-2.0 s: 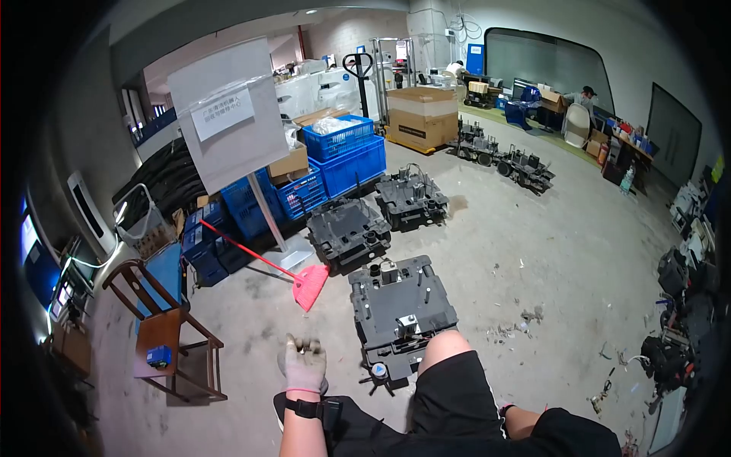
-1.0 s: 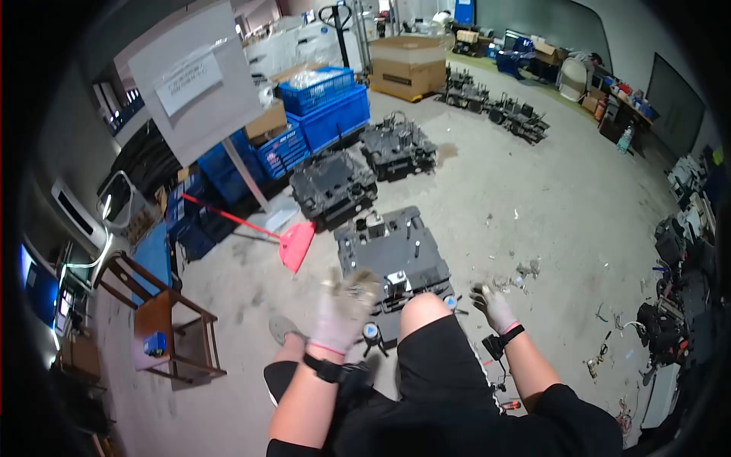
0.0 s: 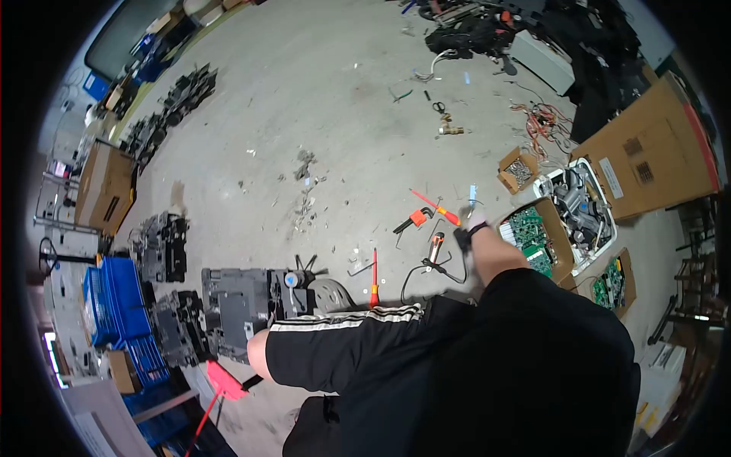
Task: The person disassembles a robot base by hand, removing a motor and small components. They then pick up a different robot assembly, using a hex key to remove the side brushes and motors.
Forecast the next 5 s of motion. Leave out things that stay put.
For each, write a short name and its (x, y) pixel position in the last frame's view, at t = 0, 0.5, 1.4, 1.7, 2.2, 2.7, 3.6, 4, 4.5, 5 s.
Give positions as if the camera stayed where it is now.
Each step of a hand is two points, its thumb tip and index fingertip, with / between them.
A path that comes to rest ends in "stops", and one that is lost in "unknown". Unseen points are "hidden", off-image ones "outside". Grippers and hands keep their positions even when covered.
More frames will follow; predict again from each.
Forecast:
dark gray robot chassis with side brushes: (251, 306) (251, 306) (251, 306) (256, 316) (249, 326) (247, 329) (245, 340) (245, 340) (246, 334) (247, 333)

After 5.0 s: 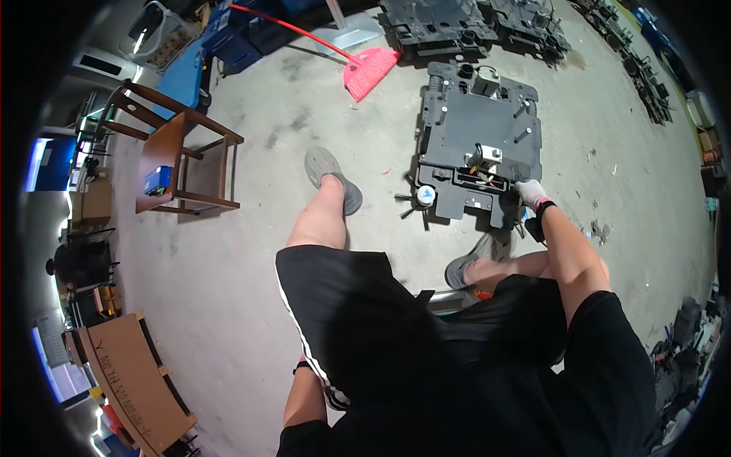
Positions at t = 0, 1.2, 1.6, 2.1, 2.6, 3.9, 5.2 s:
dark gray robot chassis with side brushes: (477, 141) (478, 142) (467, 152) (467, 152) (467, 152) (446, 125) (472, 154)
left hand: (329, 336)/(333, 340) (326, 373)/(331, 369) (275, 392)/(277, 384) (279, 409)/(272, 371) (263, 327)/(269, 324) (363, 138)/(357, 143) (431, 205)/(414, 212)
right hand: (515, 185)/(520, 190) (435, 237)/(434, 221) (564, 134)/(554, 128) (623, 247)/(617, 251) (573, 124)/(565, 125) (410, 253)/(398, 244) (519, 223)/(518, 231)

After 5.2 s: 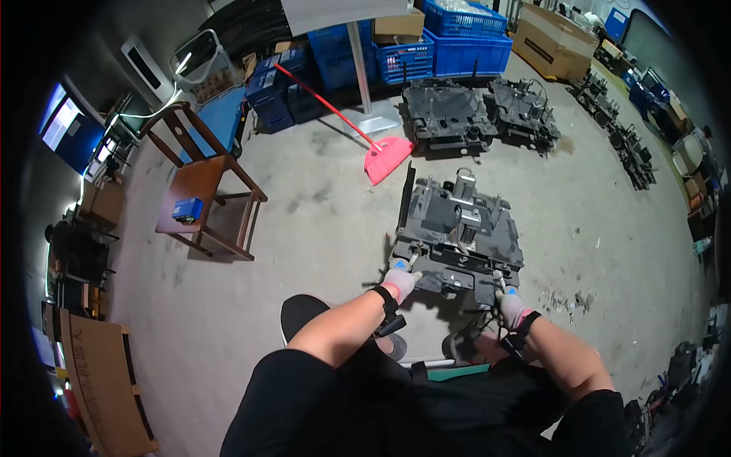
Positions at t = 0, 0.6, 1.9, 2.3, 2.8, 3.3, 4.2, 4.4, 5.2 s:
dark gray robot chassis with side brushes: (459, 234) (467, 225) (466, 237) (467, 223) (471, 218) (474, 219) (472, 214) stops
left hand: (421, 274)/(407, 280) (439, 241)/(440, 251) (440, 263)/(441, 274) (442, 238)/(443, 246) (451, 219)/(452, 229) (454, 241)/(455, 250) (454, 245)/(456, 257) (437, 199)/(431, 213) (422, 177)/(426, 197)
right hand: (495, 291)/(494, 297) (522, 249)/(524, 255) (529, 265)/(531, 278) (534, 244)/(532, 255) (541, 229)/(542, 239) (539, 235)/(541, 248) (535, 240)/(535, 251) (534, 241)/(534, 251) (543, 233)/(540, 240)

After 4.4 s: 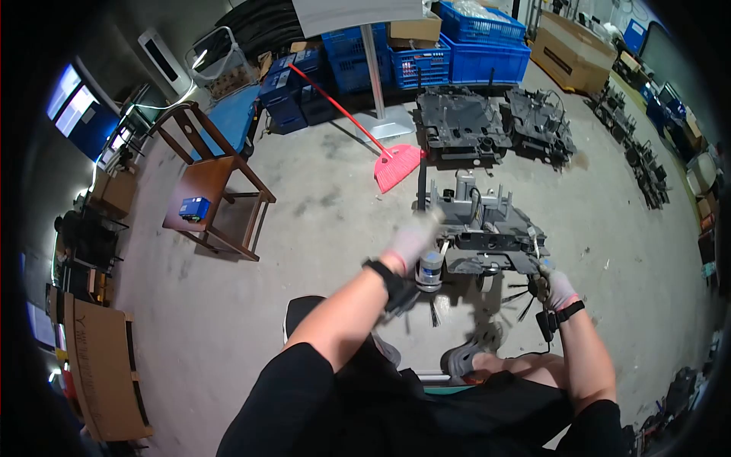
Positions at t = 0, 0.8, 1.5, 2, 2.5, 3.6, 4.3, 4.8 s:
dark gray robot chassis with side brushes: (480, 230) (482, 235) (490, 245) (491, 241) (504, 251) (507, 267) (486, 252) (466, 266)
left hand: (441, 218)/(434, 231) (429, 192)/(432, 212) (441, 221)/(450, 241) (455, 234)/(459, 256) (463, 241)/(475, 260) (425, 238)/(417, 248) (421, 239)/(407, 249) (403, 231)/(393, 239)
right hand: (540, 265)/(539, 275) (551, 256)/(547, 263) (534, 270)/(529, 272) (529, 280)/(522, 277) (544, 290)/(538, 289) (558, 298)/(553, 295) (564, 281)/(556, 288) (556, 292)/(548, 295)

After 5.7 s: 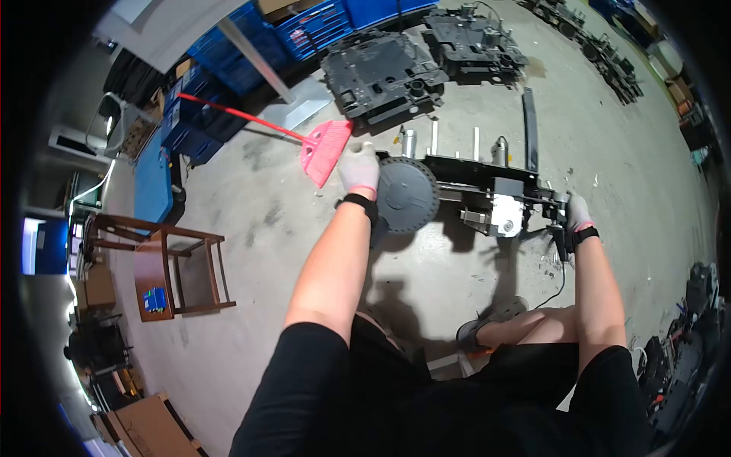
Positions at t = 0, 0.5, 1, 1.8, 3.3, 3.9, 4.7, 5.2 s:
dark gray robot chassis with side brushes: (463, 192) (458, 178) (469, 177) stops
small L-shaped hex key: hidden hidden hidden (512, 335) (543, 164) stops
left hand: (365, 144)/(366, 149) (347, 146)/(350, 148) (286, 279)/(282, 271) (227, 330)/(233, 330) (413, 200)/(427, 192) (421, 206)/(434, 198) (432, 206)/(443, 200) (430, 203)/(443, 200)
right hand: (568, 188)/(556, 193) (567, 177)/(566, 181) (629, 345)/(622, 339) (517, 343)/(518, 342) (553, 161)/(552, 160) stops

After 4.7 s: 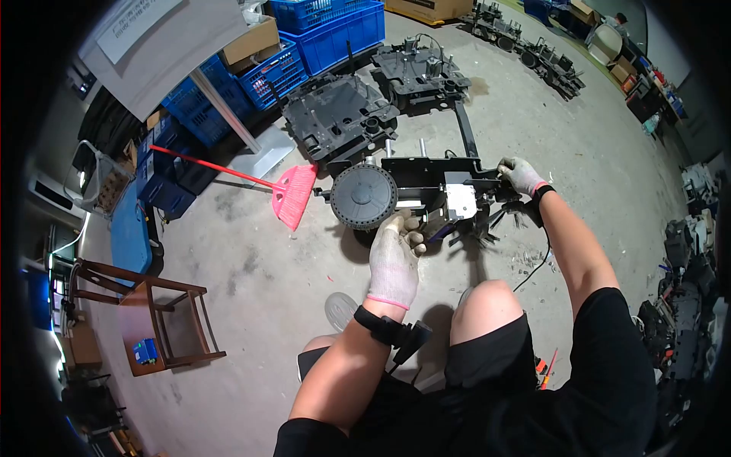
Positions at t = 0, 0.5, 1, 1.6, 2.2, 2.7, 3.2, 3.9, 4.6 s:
small L-shaped hex key: (496, 171) (497, 169) (473, 166) (442, 162) (446, 160) (481, 187) (477, 179) (478, 178) (469, 181)
right hand: (500, 169)/(500, 170) (499, 169)/(501, 168) (476, 119)/(479, 113) (448, 173)/(448, 172) (454, 167)/(458, 165) (485, 183)/(477, 193) (482, 177)/(477, 185) (488, 176)/(476, 187) (471, 189)/(464, 188)

